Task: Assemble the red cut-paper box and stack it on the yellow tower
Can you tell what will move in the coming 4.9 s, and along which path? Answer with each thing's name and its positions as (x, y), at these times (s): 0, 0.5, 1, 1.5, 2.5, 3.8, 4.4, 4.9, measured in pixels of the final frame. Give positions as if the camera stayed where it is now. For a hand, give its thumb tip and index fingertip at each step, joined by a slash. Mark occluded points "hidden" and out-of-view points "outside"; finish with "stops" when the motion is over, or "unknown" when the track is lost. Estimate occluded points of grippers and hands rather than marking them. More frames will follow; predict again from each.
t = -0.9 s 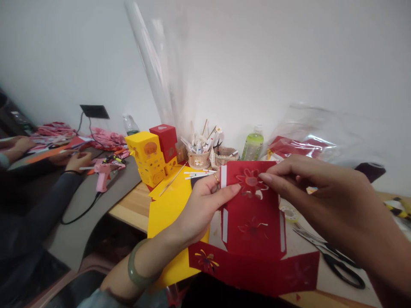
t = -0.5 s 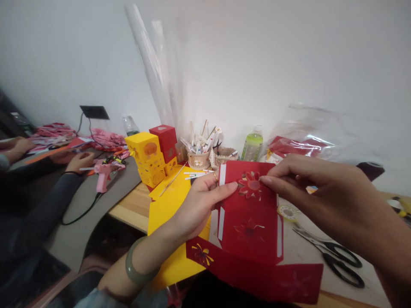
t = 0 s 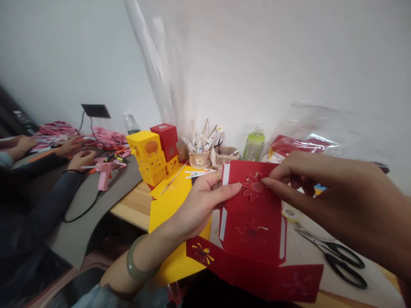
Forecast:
red cut-paper box template: (253, 236) (252, 235) (251, 235) (251, 235) (256, 228) (245, 203) stops
left hand: (245, 183)/(253, 180) (245, 184)/(249, 180) (249, 185)/(250, 179) (249, 187)/(249, 178) (261, 178)/(260, 170) (250, 232)/(246, 233) (242, 245)/(243, 234) (242, 234)/(245, 233)
right hand: (269, 180)/(277, 193) (266, 177)/(274, 190) (272, 178)/(273, 177) (255, 190)/(259, 173) (260, 168)/(263, 161) (272, 232)/(261, 230) unknown

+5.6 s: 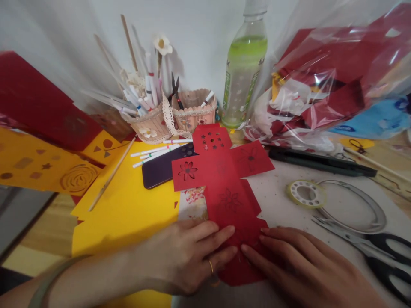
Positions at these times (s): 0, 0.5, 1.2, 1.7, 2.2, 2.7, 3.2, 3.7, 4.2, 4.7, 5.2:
red cut-paper box template: (227, 195) (227, 196) (228, 196) (229, 196) (228, 195) (227, 195) (227, 195) (227, 195) (231, 202) (234, 208) (235, 219)
small clear tape roll: (306, 193) (306, 193) (306, 193) (306, 193) (306, 193) (306, 193) (306, 193) (306, 193) (306, 193) (307, 197) (338, 249)
left hand: (222, 262)/(235, 249) (224, 266)/(240, 260) (226, 268)/(241, 258) (224, 268)/(240, 259) (222, 271)/(241, 258) (219, 268)/(237, 259) (219, 272)/(238, 263) (218, 273)/(238, 263) (217, 268)/(229, 254) (228, 262)/(236, 253) outside/(304, 230)
right hand: (280, 280)/(241, 248) (282, 276)/(250, 251) (281, 277)/(247, 249) (279, 278)/(247, 249) (280, 286)/(249, 251) (282, 273)/(250, 248) (278, 271)/(247, 248) (277, 269)/(248, 247) (319, 244)/(291, 226) (314, 205)/(303, 198) (344, 277)/(328, 267)

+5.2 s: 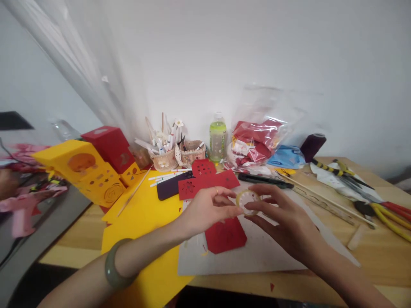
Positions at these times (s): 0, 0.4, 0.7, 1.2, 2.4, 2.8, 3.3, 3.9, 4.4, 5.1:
small clear tape roll: (248, 202) (248, 206) (256, 213) (250, 208) (239, 211) (238, 208) (239, 206) (250, 225) (242, 228) (236, 240)
left hand: (244, 213)/(239, 199) (242, 214)/(242, 202) (245, 218)/(246, 211) (243, 213)/(234, 206) (227, 212)/(229, 209) (224, 209)/(231, 205) (220, 208)/(220, 211) (206, 210)/(205, 217) (205, 232)/(203, 236) (206, 232)/(204, 239)
right hand: (251, 212)/(246, 210) (254, 210)/(252, 195) (254, 214)/(253, 213) (248, 210)/(250, 206) (238, 208)/(242, 210) (234, 210)/(238, 209) (241, 212)/(238, 213) (225, 221)/(240, 235) (214, 217)/(226, 229) (217, 226)/(223, 237)

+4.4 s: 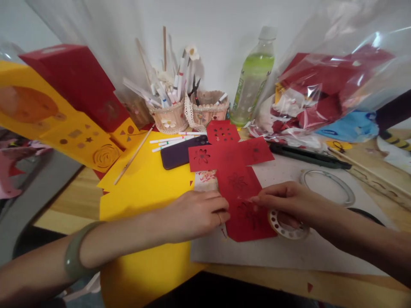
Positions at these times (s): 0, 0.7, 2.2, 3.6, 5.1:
small clear tape roll: (288, 222) (275, 235) (273, 229) (289, 236) hidden
left hand: (229, 217)/(223, 217) (230, 217)/(225, 221) (231, 212)/(232, 214) (238, 207)/(228, 211) (238, 206)/(227, 207)
right hand: (244, 200)/(257, 216) (242, 208)/(252, 225) (237, 202)/(249, 220) (251, 213)/(261, 230) (311, 254)/(269, 227)

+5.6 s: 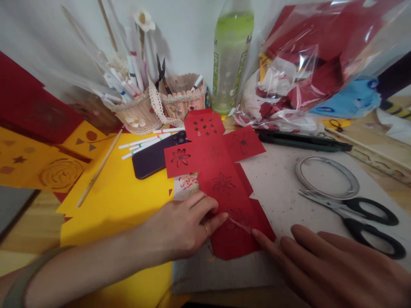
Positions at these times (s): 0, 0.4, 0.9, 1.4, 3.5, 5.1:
red cut-paper box template: (222, 179) (221, 179) (222, 180) (222, 181) (233, 185) (232, 184)
small clear tape roll: hidden hidden hidden hidden (325, 216) (317, 213)
black-handled scissors: (350, 215) (350, 215) (350, 215) (350, 215) outside (349, 282)
left hand: (223, 216)/(214, 215) (219, 227)/(238, 215) (221, 229)/(228, 217) (226, 233)/(242, 220) (325, 209)/(333, 204) (310, 210)/(311, 206)
right hand: (315, 266)/(263, 244) (302, 276)/(260, 250) (304, 268)/(261, 242) (293, 260)/(261, 240) outside/(352, 306) outside

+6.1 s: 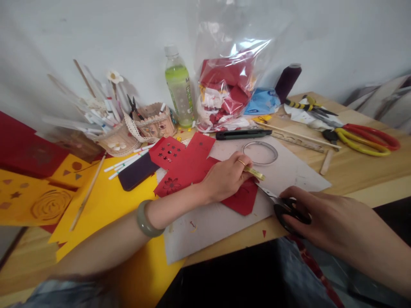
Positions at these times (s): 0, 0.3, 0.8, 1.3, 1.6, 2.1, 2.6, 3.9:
red cut-paper box template: (200, 173) (200, 172) (201, 171) (203, 172) (207, 169) (207, 183) (205, 174) (204, 178)
small clear tape roll: (254, 173) (254, 170) (255, 165) (251, 157) (250, 142) (274, 161) (262, 138) (256, 154)
black-handled scissors: (283, 205) (279, 201) (300, 175) (310, 174) stops
left hand: (250, 172)/(250, 170) (251, 169)/(250, 167) (250, 162)/(250, 165) (247, 155)/(245, 162) (248, 138)/(246, 145) (272, 156)/(273, 171) (216, 198)/(230, 187) (219, 205)/(225, 199)
right hand: (283, 210)/(284, 203) (283, 206)/(279, 199) (303, 174)/(306, 167) (275, 195)/(252, 188) (279, 189)/(255, 183) (280, 177)/(262, 144) (274, 146)/(258, 137) (272, 183)/(240, 185)

